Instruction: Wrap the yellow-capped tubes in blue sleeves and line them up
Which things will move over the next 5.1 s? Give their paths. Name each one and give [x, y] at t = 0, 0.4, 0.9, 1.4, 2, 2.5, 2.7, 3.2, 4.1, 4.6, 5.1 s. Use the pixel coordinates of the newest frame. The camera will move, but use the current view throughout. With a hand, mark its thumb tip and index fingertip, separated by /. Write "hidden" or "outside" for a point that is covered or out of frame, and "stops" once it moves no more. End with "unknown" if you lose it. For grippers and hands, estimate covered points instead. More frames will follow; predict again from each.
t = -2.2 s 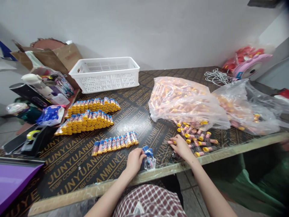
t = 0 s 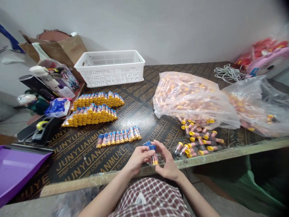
yellow-capped pink tube: [154, 156] [154, 156] [151, 154] [127, 132] [127, 134] stops
yellow-capped pink tube: hidden hidden hidden hidden [178, 145] [169, 144] [164, 143] [159, 147] [154, 156] stops
blue and clear sleeve: [153, 149] [152, 149] [150, 147] [126, 130] hidden hidden hidden hidden hidden hidden hidden
blue and clear sleeve: hidden hidden hidden hidden [148, 145] [149, 145] [147, 143] [145, 141] [153, 149] stops
left hand: [155, 152]/[155, 154] [156, 152]/[156, 154] [152, 149]/[150, 151] [131, 130]/[126, 128] [148, 151]/[147, 152] [148, 148]/[145, 148] [150, 146]/[146, 142] [141, 137]/[141, 139] [157, 155]/[157, 152] [160, 159]/[159, 156] [159, 159]/[158, 155]
right hand: [157, 164]/[155, 142] [157, 165]/[156, 142] [155, 163]/[157, 140] [163, 151]/[164, 136] [178, 146]/[174, 144] [168, 144]/[167, 142] [168, 148]/[165, 141] [164, 155]/[163, 149] [159, 164]/[157, 141] [159, 166]/[157, 143] [157, 165]/[157, 143]

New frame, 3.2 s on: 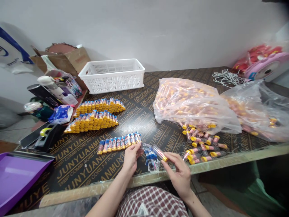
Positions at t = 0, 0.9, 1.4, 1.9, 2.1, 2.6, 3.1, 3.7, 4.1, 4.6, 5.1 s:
yellow-capped pink tube: [159, 153] [156, 163] [157, 164] [155, 163] [148, 159] [121, 139] [124, 141] stops
yellow-capped pink tube: [186, 156] [186, 156] [186, 156] [186, 156] [186, 156] [184, 155] [182, 155] [178, 152] [174, 152] [163, 151] [156, 155]
blue and clear sleeve: [146, 147] [154, 155] [156, 157] [154, 156] [147, 152] [121, 137] hidden hidden hidden hidden hidden
left hand: [142, 143]/[142, 145] [158, 161]/[158, 159] [161, 166]/[160, 163] [160, 166]/[159, 162] [151, 157]/[149, 154] [127, 139]/[122, 135] [150, 157]/[149, 157] [147, 156]/[148, 158] [148, 156]/[147, 157] [146, 146]/[145, 149] [142, 143]/[143, 148]
right hand: [165, 161]/[164, 155] [160, 172]/[158, 148] [160, 173]/[158, 149] [158, 172]/[157, 149] [157, 168]/[160, 145] [175, 155]/[172, 144] [188, 155]/[181, 152] [180, 154]/[173, 150] [171, 152]/[168, 149] [168, 158]/[166, 150] [161, 162]/[157, 154]

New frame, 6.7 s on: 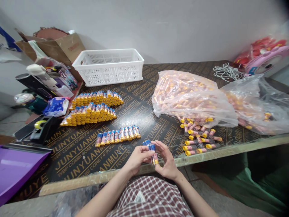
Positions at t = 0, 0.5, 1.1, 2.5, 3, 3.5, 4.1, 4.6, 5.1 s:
yellow-capped pink tube: [154, 155] [121, 135] hidden [118, 135] stops
yellow-capped pink tube: [190, 142] [190, 142] [191, 142] [165, 140] [156, 142] [149, 147] [153, 153] [153, 153] [116, 136]
blue and clear sleeve: [152, 148] [121, 131] hidden hidden hidden hidden hidden hidden hidden
blue and clear sleeve: hidden hidden hidden [144, 142] [142, 138] [142, 139] [151, 146] [152, 146] [117, 132]
left hand: [155, 152]/[155, 153] [130, 134]/[127, 136] [127, 133]/[125, 136] [148, 145]/[143, 140] [139, 135]/[139, 138] [144, 137]/[144, 137] [156, 151]/[156, 151] [155, 151]/[157, 152] [126, 134]/[122, 136]
right hand: [156, 163]/[156, 142] [160, 155]/[168, 135] [189, 144]/[184, 138] [168, 142]/[166, 136] [162, 151]/[160, 146] [156, 155]/[151, 148] [157, 162]/[155, 140] [156, 161]/[156, 140] [158, 151]/[165, 132]

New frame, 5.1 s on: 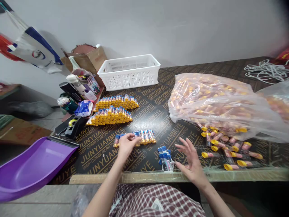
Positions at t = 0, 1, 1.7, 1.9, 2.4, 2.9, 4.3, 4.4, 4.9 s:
yellow-capped pink tube: [208, 155] [207, 154] [182, 151] [180, 152] [173, 153] [167, 156] [175, 164] [175, 163] [161, 154]
blue and clear sleeve: hidden [164, 150] [161, 148] [160, 144] [161, 146] [160, 144] [172, 155] [172, 155] [160, 147]
left hand: [143, 138]/[139, 139] [163, 156]/[163, 158] [165, 152]/[160, 147] [161, 145]/[159, 146] [158, 142]/[158, 146] [165, 147]/[161, 144] [176, 161]/[176, 165] [176, 161]/[175, 165] [162, 150]/[160, 154]
right hand: [177, 160]/[186, 140] [200, 153]/[200, 150] [189, 159]/[186, 154] [187, 161]/[183, 156] [180, 165]/[176, 157] [174, 166]/[169, 159] [175, 172]/[179, 149] [175, 172]/[179, 149] [176, 158]/[180, 138]

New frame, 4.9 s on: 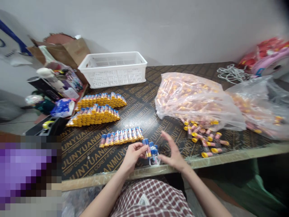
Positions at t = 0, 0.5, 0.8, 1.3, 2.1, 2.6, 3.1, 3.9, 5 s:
yellow-capped pink tube: [147, 149] [111, 139] stops
yellow-capped pink tube: hidden hidden hidden [177, 138] [167, 142] [161, 147] [153, 150] [157, 159] [149, 154]
blue and clear sleeve: [146, 143] [112, 134] hidden hidden hidden hidden hidden hidden hidden
blue and clear sleeve: hidden hidden hidden [150, 145] [150, 145] [147, 143] [147, 144] [156, 151] [148, 147]
left hand: [148, 145]/[147, 149] [113, 134]/[110, 138] [126, 136]/[127, 139] [151, 152]/[149, 152] [148, 148]/[145, 150] [144, 140]/[143, 142] [144, 139]/[145, 142] [159, 154]/[160, 156] [149, 147]/[148, 150]
right hand: [161, 151]/[164, 133] [182, 126]/[188, 123] [184, 127]/[188, 125] [180, 140]/[177, 134] [171, 148]/[168, 143] [167, 157]/[165, 150] [160, 159]/[155, 153] [160, 168]/[159, 146] [158, 159]/[161, 137]

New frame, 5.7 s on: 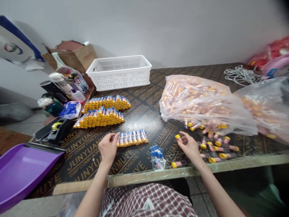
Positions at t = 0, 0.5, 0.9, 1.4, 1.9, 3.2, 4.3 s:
yellow-capped pink tube: [180, 139] [175, 149] [172, 150] [169, 150] [159, 154] [160, 162] [109, 142]
blue and clear sleeve: hidden [156, 150] [155, 150] [151, 144] [151, 146] [158, 154] [111, 137]
left hand: [121, 135]/[120, 137] [154, 154]/[153, 156] [154, 154]/[152, 155] [151, 143]/[149, 144] [148, 141]/[149, 145] [160, 154]/[160, 157] [108, 136]/[107, 139]
right hand: [179, 140]/[179, 133] [174, 149]/[173, 145] [172, 152]/[171, 148] [175, 159]/[172, 152] [167, 163]/[162, 156] [164, 172]/[167, 147] [181, 156]/[180, 148]

